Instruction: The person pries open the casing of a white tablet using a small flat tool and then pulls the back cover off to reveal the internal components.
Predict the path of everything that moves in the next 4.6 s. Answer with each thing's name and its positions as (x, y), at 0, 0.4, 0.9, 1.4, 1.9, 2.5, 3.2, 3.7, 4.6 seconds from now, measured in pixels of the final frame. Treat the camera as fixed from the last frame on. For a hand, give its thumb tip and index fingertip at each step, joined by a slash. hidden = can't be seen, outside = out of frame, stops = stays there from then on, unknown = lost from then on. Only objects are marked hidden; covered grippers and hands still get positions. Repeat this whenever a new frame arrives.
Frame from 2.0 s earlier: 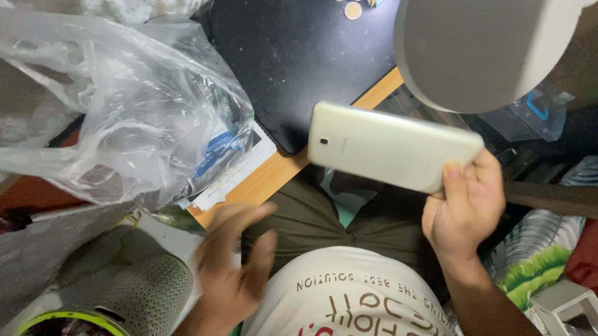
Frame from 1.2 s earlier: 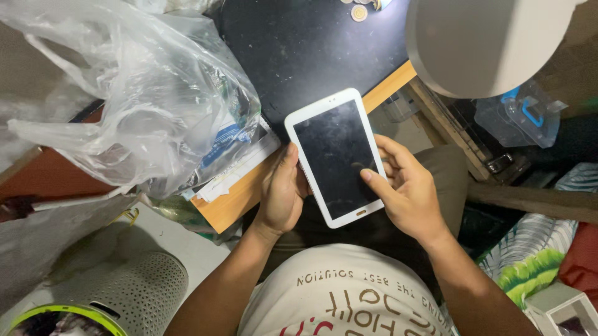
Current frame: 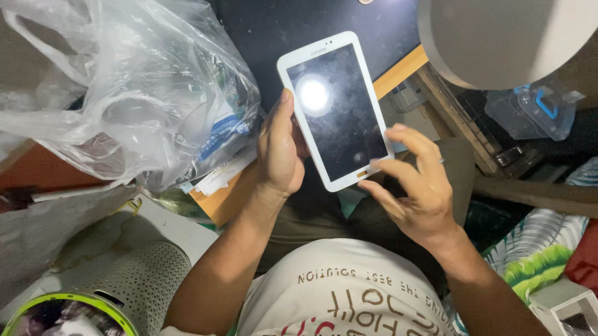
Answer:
white tablet: (335, 111) (334, 115) (333, 125) (336, 121) (333, 119) (331, 117) (323, 125) (325, 126) (328, 120)
left hand: (284, 96)/(308, 86) (285, 95)/(312, 91) (292, 90)/(315, 96) (299, 85)/(315, 101) (287, 81)/(311, 86) (302, 154)/(311, 96) (308, 178)/(297, 109) (313, 176)/(298, 120) (333, 174)/(303, 121)
right hand: (360, 183)/(376, 159) (354, 186)/(362, 179) (349, 196)/(360, 188) (354, 199)/(356, 189) (364, 193)/(347, 169) (357, 172)/(350, 153) (351, 183)/(339, 167) (333, 198)/(336, 167) (343, 192)/(359, 160)

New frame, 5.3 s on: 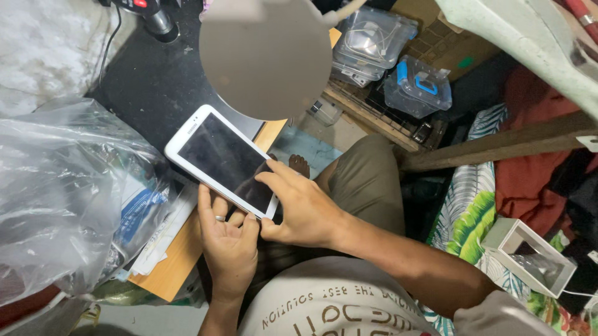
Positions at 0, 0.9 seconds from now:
left hand: (254, 214)/(207, 177) (233, 203)/(193, 174)
right hand: (262, 219)/(259, 177) (250, 217)/(249, 191)

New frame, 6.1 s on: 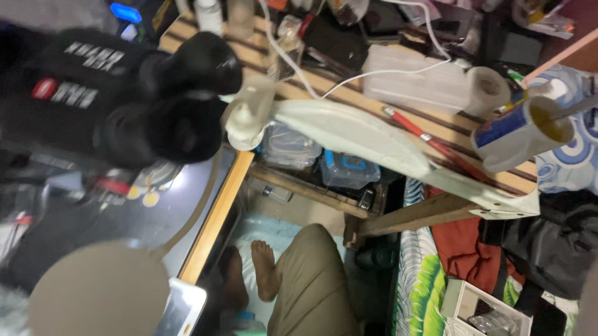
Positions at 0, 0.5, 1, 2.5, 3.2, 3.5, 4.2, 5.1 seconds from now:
white tablet: (181, 309) (192, 235) (121, 308) (123, 327) (120, 324) (115, 325) (105, 327) (107, 333)
metal tweezers: hidden hidden (235, 313) (202, 301) (198, 300) (202, 299) outside outside
left hand: (157, 307)/(141, 296) (186, 276)/(167, 247) outside/(102, 320) outside outside outside/(93, 335) outside outside
right hand: (560, 145)/(570, 144) (388, 230)/(397, 228) (254, 301)/(261, 298) (216, 293)/(207, 287) (211, 292)/(205, 285) (210, 296)/(207, 289) outside/(182, 329) outside

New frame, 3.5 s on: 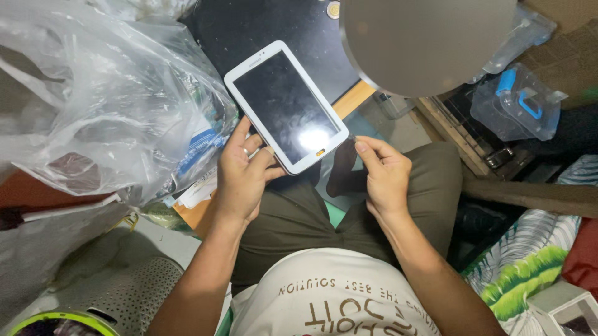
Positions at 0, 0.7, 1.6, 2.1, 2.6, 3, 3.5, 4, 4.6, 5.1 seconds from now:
white tablet: (286, 107) (283, 101) (286, 106) (286, 116) (291, 119) (290, 119) (292, 122) (287, 120) (288, 116) (291, 115)
metal tweezers: (355, 139) (344, 152) (367, 149) (342, 110) (365, 75) (341, 102) (341, 86) (356, 62) (332, 48) (332, 48)
left hand: (273, 145)/(261, 106) (303, 131)/(248, 109) (316, 156)/(260, 108) (308, 167)/(261, 116) (306, 172)/(265, 119) (305, 171)/(264, 120) (308, 176)/(269, 121) (307, 173)/(267, 118) (311, 170)/(266, 111) (313, 171)/(277, 112)
right hand: (358, 142)/(357, 135) (346, 158)/(345, 146) (374, 159)/(375, 145) (349, 116)/(350, 104) (368, 83)/(370, 73) (351, 109)/(350, 98) (344, 89)/(340, 85) (373, 71)/(375, 59) (349, 92)/(349, 69) (313, 189)/(321, 125)

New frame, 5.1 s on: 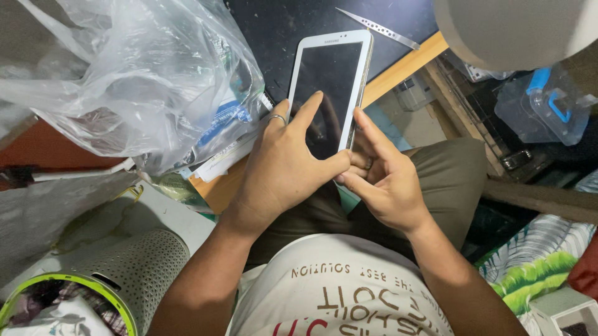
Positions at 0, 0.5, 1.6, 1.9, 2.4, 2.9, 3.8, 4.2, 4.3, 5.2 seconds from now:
white tablet: (327, 96) (329, 98) (337, 107) (327, 107) (327, 107) (329, 109) (327, 110) (325, 122) stops
left hand: (345, 157)/(312, 91) (342, 150)/(303, 95) (320, 170)/(304, 109) (317, 166)/(296, 108) (331, 170)/(305, 112) (337, 168)/(307, 113) (326, 172)/(304, 116) (317, 146)/(303, 102) (309, 136)/(283, 84) (277, 107)/(266, 80)
right hand: (342, 177)/(357, 110) (346, 161)/(363, 107) (376, 158)/(371, 109) (366, 164)/(379, 135) (342, 168)/(351, 149) (350, 162)/(354, 144) (347, 157)/(349, 144) (357, 158)/(356, 152) (362, 158)/(357, 155) (371, 162)/(370, 143)

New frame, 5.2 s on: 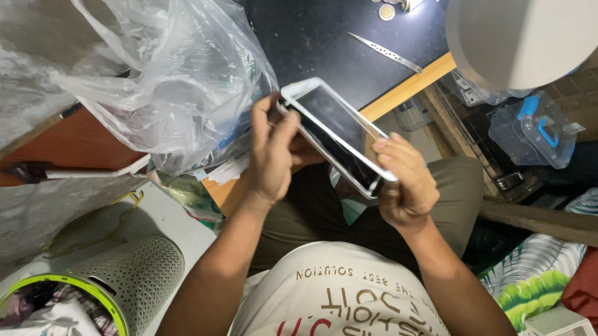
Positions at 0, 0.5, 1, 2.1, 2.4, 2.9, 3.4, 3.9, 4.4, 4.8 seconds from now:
white tablet: (336, 136) (339, 139) (337, 133) (352, 137) (346, 156) (346, 159) (345, 158) (347, 149) (333, 130) (333, 134)
left hand: (294, 119)/(284, 94) (280, 129)/(285, 102) (285, 126)/(288, 100) (286, 141)/(291, 108) (298, 134)/(303, 111) (328, 136)/(307, 104) (299, 131)/(286, 102) (345, 151)/(312, 111) (372, 202)/(306, 134) (363, 202)/(305, 136)
right hand: (384, 173)/(383, 156) (374, 165)/(385, 142) (370, 173)/(393, 133) (410, 131)/(412, 124) (401, 175)/(397, 167) (392, 180)/(396, 177) (394, 196)/(390, 187) (383, 197)/(384, 187) (359, 193)/(358, 180) (363, 194)/(361, 183)

